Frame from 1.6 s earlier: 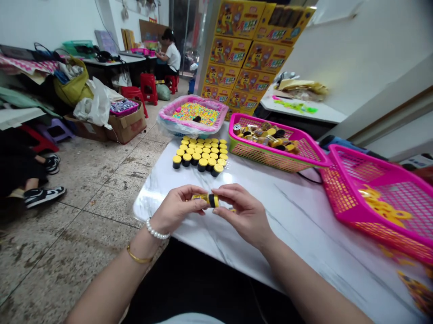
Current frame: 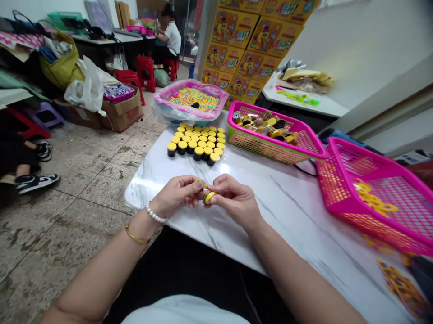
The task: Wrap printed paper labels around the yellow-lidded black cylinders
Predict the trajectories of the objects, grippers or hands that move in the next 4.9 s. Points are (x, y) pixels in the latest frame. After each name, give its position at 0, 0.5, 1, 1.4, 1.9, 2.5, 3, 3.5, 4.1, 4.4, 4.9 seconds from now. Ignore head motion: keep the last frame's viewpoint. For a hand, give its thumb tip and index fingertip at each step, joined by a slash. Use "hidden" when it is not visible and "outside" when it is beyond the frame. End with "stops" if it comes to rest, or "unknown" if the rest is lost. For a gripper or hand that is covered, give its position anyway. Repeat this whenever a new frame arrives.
yellow-lidded black cylinder: (208, 196) (203, 187) (206, 190) (204, 194) (205, 190) (201, 192) (233, 156) hidden hidden hidden hidden
yellow printed label: (204, 190) (199, 186) (202, 190) (201, 193) (202, 189) (200, 191) (232, 153) hidden hidden hidden hidden
yellow printed label: hidden hidden hidden hidden hidden hidden (233, 194) (230, 192) (209, 188) (189, 222) (195, 230)
left hand: (206, 182)/(204, 189) (205, 174)/(198, 184) (208, 178)/(200, 189) (205, 179)/(198, 194) (208, 170)/(198, 190) (209, 174)/(199, 193) (206, 175)/(206, 181) (210, 186)/(205, 189) (203, 183)/(199, 187) (195, 180)/(192, 186) (189, 232)/(198, 231)
right hand: (210, 200)/(211, 190) (204, 194)/(208, 184) (207, 189)/(202, 179) (209, 194)/(209, 188) (207, 194)/(207, 181) (204, 198)/(201, 194) (235, 158)/(234, 150) (234, 193)/(233, 192) (207, 188)/(208, 173) (198, 193)/(198, 192) (204, 190)/(201, 196)

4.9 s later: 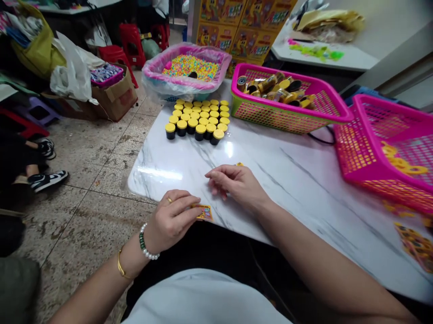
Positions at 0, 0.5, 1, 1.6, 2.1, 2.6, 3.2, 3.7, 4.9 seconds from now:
yellow-lidded black cylinder: (217, 137) (217, 137) (217, 137) (217, 137) (217, 137) (217, 137) (230, 134) (218, 142) (208, 157)
yellow printed label: (204, 212) (224, 168) (220, 167) (215, 173) (210, 172) (200, 165) (201, 147) (205, 152) (202, 158)
left hand: (198, 216)/(207, 213) (200, 175)/(200, 160) (212, 179)/(216, 174) (206, 174)/(205, 177) (207, 175)/(208, 176) (198, 160)/(196, 170) (197, 145)/(199, 146) (199, 148)/(200, 150) (212, 149)/(209, 151)
right hand: (209, 172)/(207, 179) (228, 165)/(228, 177) (228, 160)/(223, 181) (216, 171)/(218, 179) (212, 176)/(215, 183) (209, 155)/(210, 156) (233, 132)/(232, 127) (224, 137)/(223, 138) (208, 162)/(209, 151)

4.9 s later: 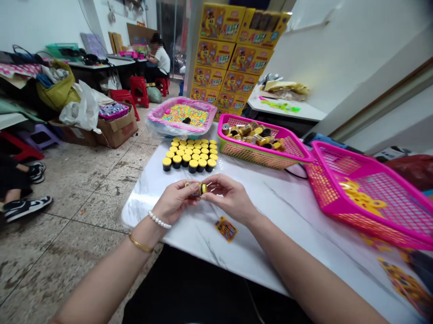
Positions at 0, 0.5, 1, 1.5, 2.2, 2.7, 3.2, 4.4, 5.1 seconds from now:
yellow-lidded black cylinder: (201, 189) (231, 181) (223, 189) (225, 187) (217, 196) hidden hidden hidden hidden
yellow printed label: (196, 189) (227, 179) (220, 188) (222, 187) (216, 196) hidden hidden hidden hidden
yellow printed label: (230, 200) (230, 200) (230, 200) (230, 200) (230, 200) (230, 200) (230, 201) (228, 179) (228, 181)
left hand: (204, 183)/(202, 183) (230, 179)/(225, 179) (222, 192)/(224, 185) (226, 179)/(221, 181) (227, 179)/(217, 194) (221, 172)/(217, 183) (222, 183)/(214, 188) (222, 181)/(221, 179) (220, 181)/(218, 179)
right hand: (201, 194)/(202, 184) (233, 189)/(234, 181) (224, 190)/(224, 192) (228, 194)/(227, 178) (218, 205)/(218, 199) (241, 171)/(239, 167) (229, 197)/(232, 199) (220, 182)/(225, 189) (218, 183)/(223, 189)

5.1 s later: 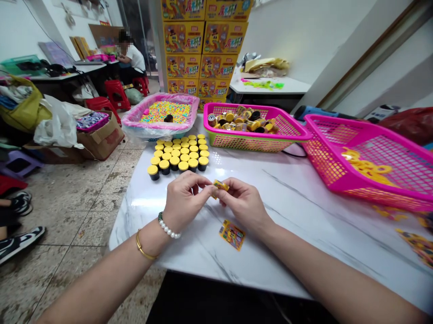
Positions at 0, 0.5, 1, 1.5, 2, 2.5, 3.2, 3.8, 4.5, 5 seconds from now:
yellow printed label: (221, 186) (218, 186) (217, 188) (217, 188) (216, 187) (196, 186) (131, 172) (145, 174) (149, 184) (168, 188)
yellow-lidded black cylinder: (203, 163) (203, 163) (203, 163) (203, 163) (203, 163) (203, 163) (170, 169) (176, 165) (183, 174) (187, 183)
left hand: (213, 186)/(210, 184) (213, 186)/(208, 183) (211, 187)/(208, 188) (215, 193)/(212, 189) (213, 187)/(212, 185) (198, 176)/(197, 182) (140, 164)/(138, 169) (152, 168)/(149, 172) (171, 177)/(171, 173) (183, 184)/(182, 178)
right hand: (210, 190)/(218, 194) (210, 190)/(219, 196) (210, 190)/(217, 199) (213, 194)/(216, 198) (212, 192)/(216, 198) (209, 196)/(207, 197) (165, 174)/(161, 167) (167, 173)/(168, 162) (177, 185)/(172, 174) (186, 189)/(184, 182)

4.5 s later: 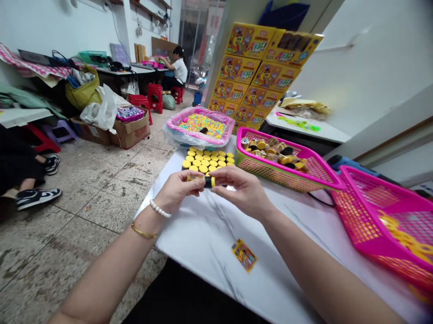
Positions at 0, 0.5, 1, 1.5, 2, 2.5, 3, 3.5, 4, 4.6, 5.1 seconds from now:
yellow printed label: (198, 180) (207, 189) (211, 196) hidden hidden hidden hidden hidden hidden hidden hidden
yellow printed label: (244, 255) (244, 255) (244, 255) (244, 255) (241, 256) (225, 202) (220, 200) (221, 196) (222, 194) (220, 194) (215, 201)
yellow-lidded black cylinder: (208, 182) (210, 191) (212, 195) (280, 145) hidden hidden hidden hidden hidden hidden hidden
left hand: (209, 181)/(205, 178) (215, 190)/(214, 184) (216, 183)/(214, 193) (219, 189)/(216, 195) (223, 202)/(219, 206) (227, 209)/(219, 208) (219, 202)/(214, 204) (218, 192)/(216, 194) (220, 189)/(214, 195) (221, 195)/(218, 195) (219, 196)/(216, 196)
right hand: (210, 189)/(208, 179) (215, 195)/(215, 189) (218, 199)/(215, 188) (274, 156)/(290, 138) (239, 242)/(239, 249) (228, 197)/(231, 199) (221, 199)/(217, 201) (225, 195)/(222, 199) (228, 193)/(225, 197) (221, 195)/(219, 202) (227, 184)/(230, 175)

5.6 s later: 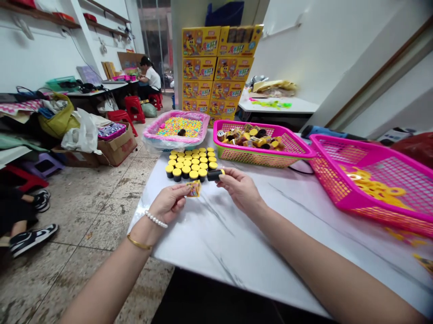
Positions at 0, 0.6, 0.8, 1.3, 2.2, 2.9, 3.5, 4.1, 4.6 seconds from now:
yellow printed label: (194, 189) (193, 187) (194, 188) (195, 188) (196, 198) (201, 196) (200, 201) (197, 204) (198, 208)
yellow-lidded black cylinder: (215, 175) (207, 186) (207, 188) (209, 189) (202, 200) (206, 197) (204, 203) (201, 205) (200, 210)
left hand: (193, 188)/(192, 187) (191, 187)/(190, 185) (191, 187)/(189, 186) (194, 186)/(191, 186) (206, 203)/(206, 194) (204, 199)/(205, 189) (206, 202)/(202, 207) (201, 188)/(197, 205) (204, 188)/(200, 210)
right hand: (219, 175)/(218, 172) (207, 187)/(213, 184) (206, 193)/(212, 187) (208, 189)/(215, 187) (206, 204)/(201, 200) (209, 200)/(211, 194) (205, 211)/(207, 205) (204, 209)/(201, 196) (202, 216)/(203, 211)

